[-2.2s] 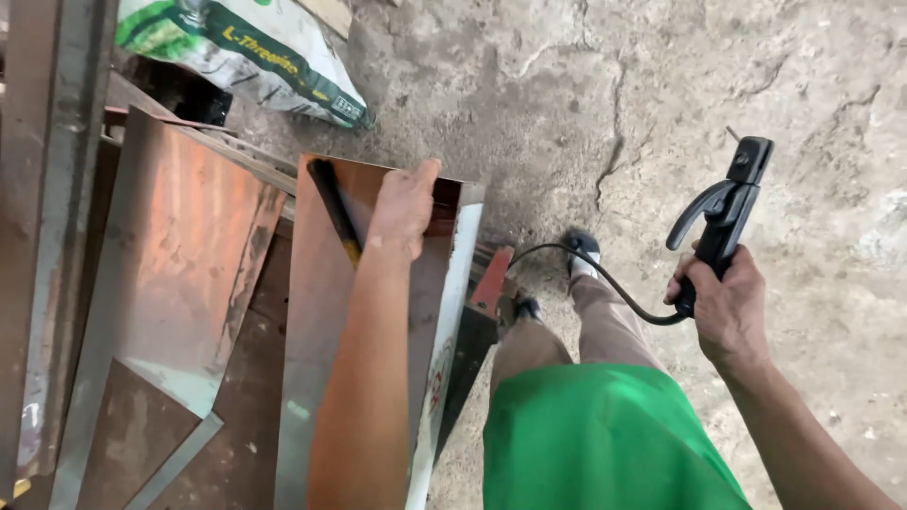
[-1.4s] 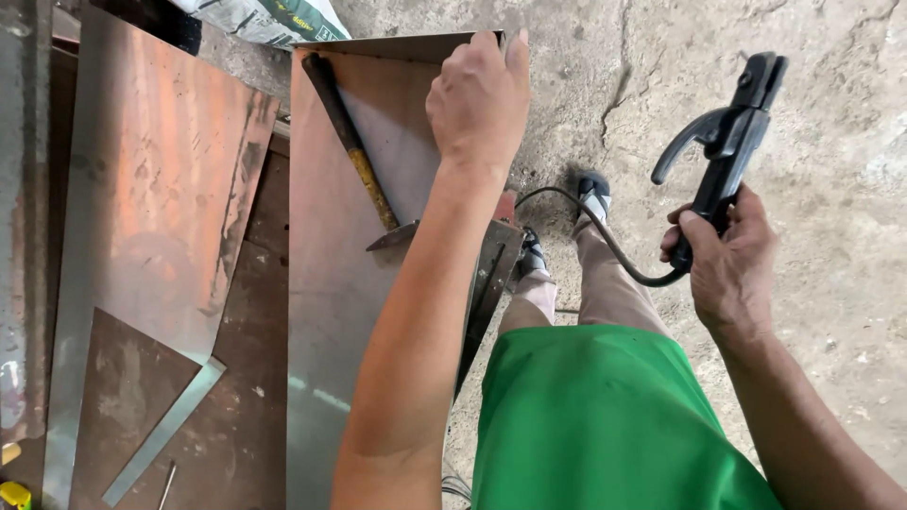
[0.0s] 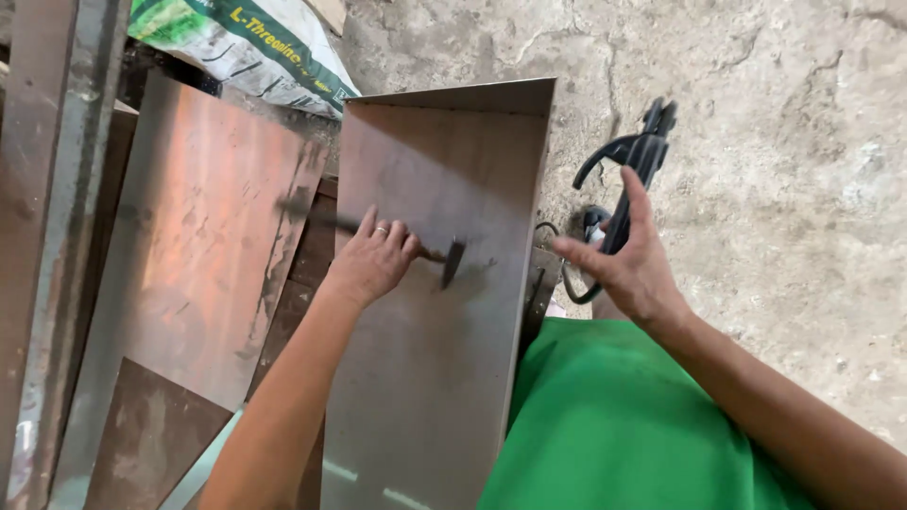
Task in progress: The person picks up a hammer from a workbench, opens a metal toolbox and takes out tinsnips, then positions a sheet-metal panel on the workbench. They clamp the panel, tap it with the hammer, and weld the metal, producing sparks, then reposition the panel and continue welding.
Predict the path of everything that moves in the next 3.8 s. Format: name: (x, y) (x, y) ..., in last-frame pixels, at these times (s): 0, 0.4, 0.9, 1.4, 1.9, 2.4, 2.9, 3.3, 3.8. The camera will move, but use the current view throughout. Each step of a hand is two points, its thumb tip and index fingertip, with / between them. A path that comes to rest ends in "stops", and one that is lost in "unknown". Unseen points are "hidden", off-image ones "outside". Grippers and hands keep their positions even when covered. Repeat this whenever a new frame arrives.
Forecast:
black welding electrode holder: (633, 184) (596, 198) (591, 206) (591, 211) (627, 199) (645, 186) (646, 182) (646, 171) (669, 153)
hammer with yellow and black handle: (376, 237) (455, 226) (510, 217) (492, 216) (457, 258) hidden hidden hidden (474, 245)
folded sheet-metal panel: (428, 297) (420, 302) (413, 300) (423, 287) (428, 277) (479, 259) (467, 266) (484, 255) (501, 267)
left hand: (405, 252)/(405, 238) (449, 190)/(463, 201) (496, 149)/(521, 166) (489, 146)/(511, 170) (448, 206)/(441, 220) (567, 117)/(543, 114) (508, 81)/(506, 109) (525, 78)/(528, 111) (564, 102)/(540, 118)
right hand: (555, 244)/(631, 169) (515, 271)/(576, 202) (520, 266)/(565, 223) (521, 268)/(564, 238) (585, 253)/(621, 204) (623, 238)/(663, 182) (628, 235)/(664, 177) (622, 229)/(662, 171) (663, 212)/(687, 146)

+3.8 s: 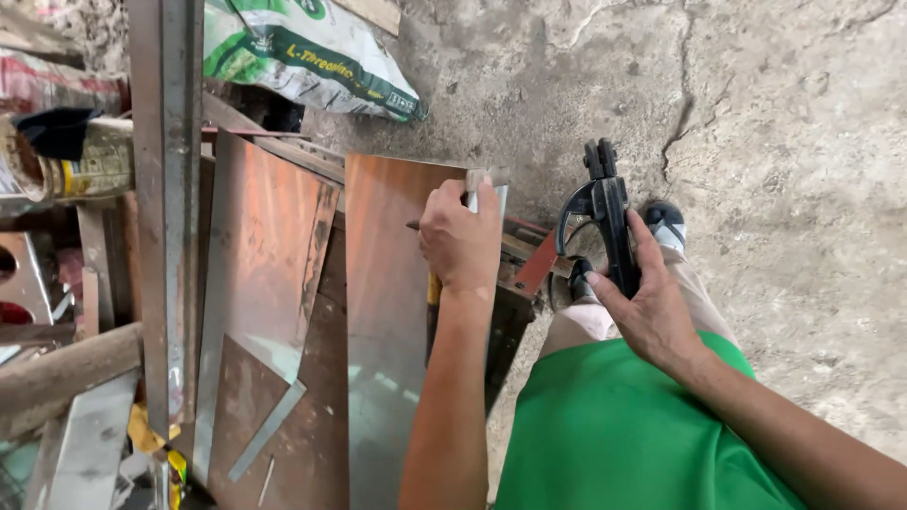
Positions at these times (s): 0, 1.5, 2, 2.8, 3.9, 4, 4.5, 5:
black welding electrode holder: (611, 220) (553, 147) (561, 136) (589, 166) (551, 156) (552, 167) (555, 255) (519, 253)
folded sheet-metal panel: (415, 333) (384, 314) (396, 295) (401, 298) (400, 301) (401, 307) (409, 302) (414, 301)
left hand: (484, 183)/(469, 192) (463, 170)/(443, 171) (472, 176)/(439, 175) (443, 165)/(446, 190) (466, 159)/(458, 174) (462, 161)/(458, 176) (458, 157)/(454, 176) (456, 155)/(453, 174)
right hand: (595, 281)/(635, 211) (465, 206)/(513, 199) (468, 206)/(520, 197) (490, 229)/(529, 233) (459, 226)/(528, 164) (473, 240)/(574, 162) (546, 290)/(550, 297) (515, 279)/(512, 306)

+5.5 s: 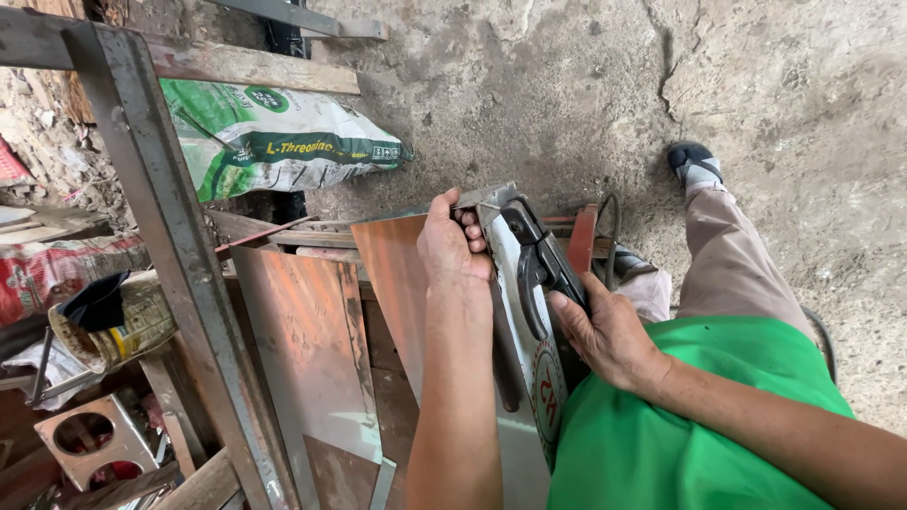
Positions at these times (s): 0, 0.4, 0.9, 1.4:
left hand: (449, 187)/(452, 209) (449, 186)/(452, 210) (448, 187)/(452, 211) (465, 231)/(471, 230)
right hand: (556, 293)/(569, 320) (554, 291)/(568, 318) (555, 290)/(569, 317) (560, 300)/(559, 302)

